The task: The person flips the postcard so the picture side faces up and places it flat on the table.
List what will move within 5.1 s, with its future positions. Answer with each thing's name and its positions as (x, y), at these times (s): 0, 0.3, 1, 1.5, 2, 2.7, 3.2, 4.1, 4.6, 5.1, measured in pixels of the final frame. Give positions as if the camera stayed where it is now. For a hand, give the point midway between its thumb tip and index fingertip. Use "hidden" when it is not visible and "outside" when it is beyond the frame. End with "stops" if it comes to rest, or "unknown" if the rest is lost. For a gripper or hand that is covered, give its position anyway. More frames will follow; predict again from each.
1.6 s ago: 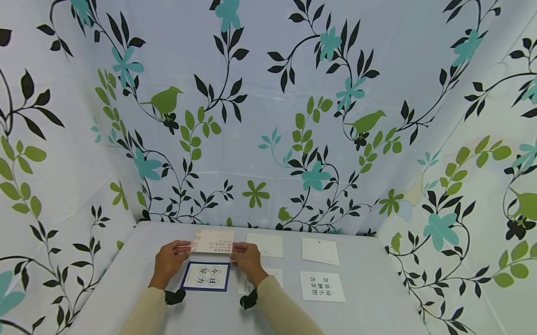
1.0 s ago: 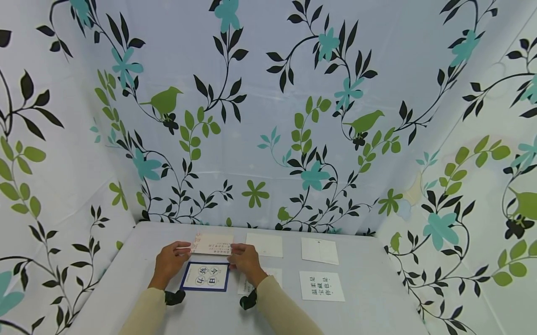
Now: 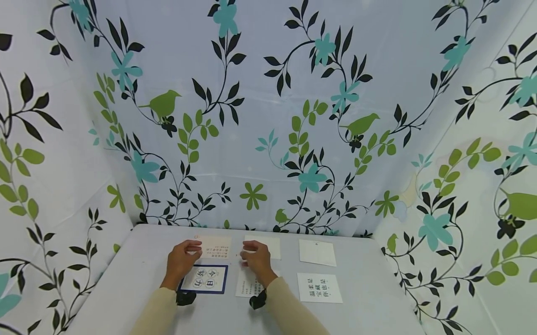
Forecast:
left hand: (197, 247) (205, 247) (221, 247) (228, 248) (235, 249) (240, 250) stops
right hand: (238, 248) (246, 247) (259, 247) (266, 247) (273, 248) (272, 251) (274, 250) stops

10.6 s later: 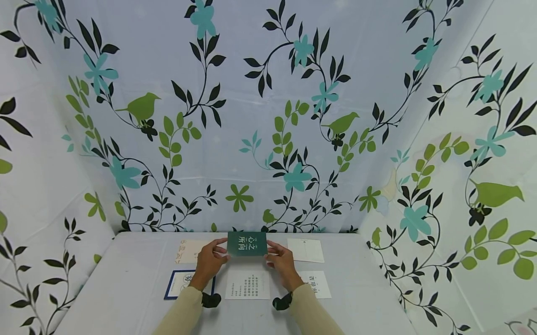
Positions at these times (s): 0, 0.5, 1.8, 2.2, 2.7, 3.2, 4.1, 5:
left hand: (224, 246) (224, 249) (225, 253) (225, 253) (223, 254) (222, 255) (225, 253) (239, 250)
right hand: (262, 248) (262, 250) (265, 254) (266, 255) (265, 257) (265, 258) (271, 255) (286, 255)

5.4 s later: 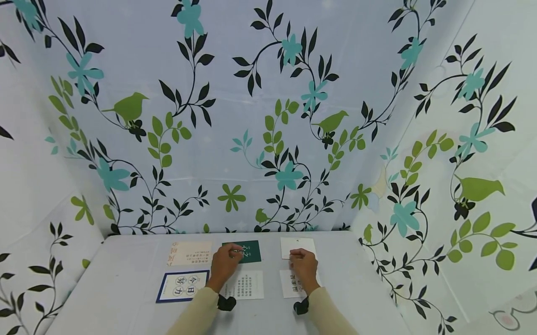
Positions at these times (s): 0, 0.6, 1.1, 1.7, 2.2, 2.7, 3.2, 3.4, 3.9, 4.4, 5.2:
left hand: (238, 251) (248, 251) (256, 251) (267, 251) (271, 250) (276, 249) (275, 247) stops
right hand: (286, 254) (294, 254) (300, 254) (305, 251) (306, 249) (308, 249) (309, 249) (311, 248) (310, 246) stops

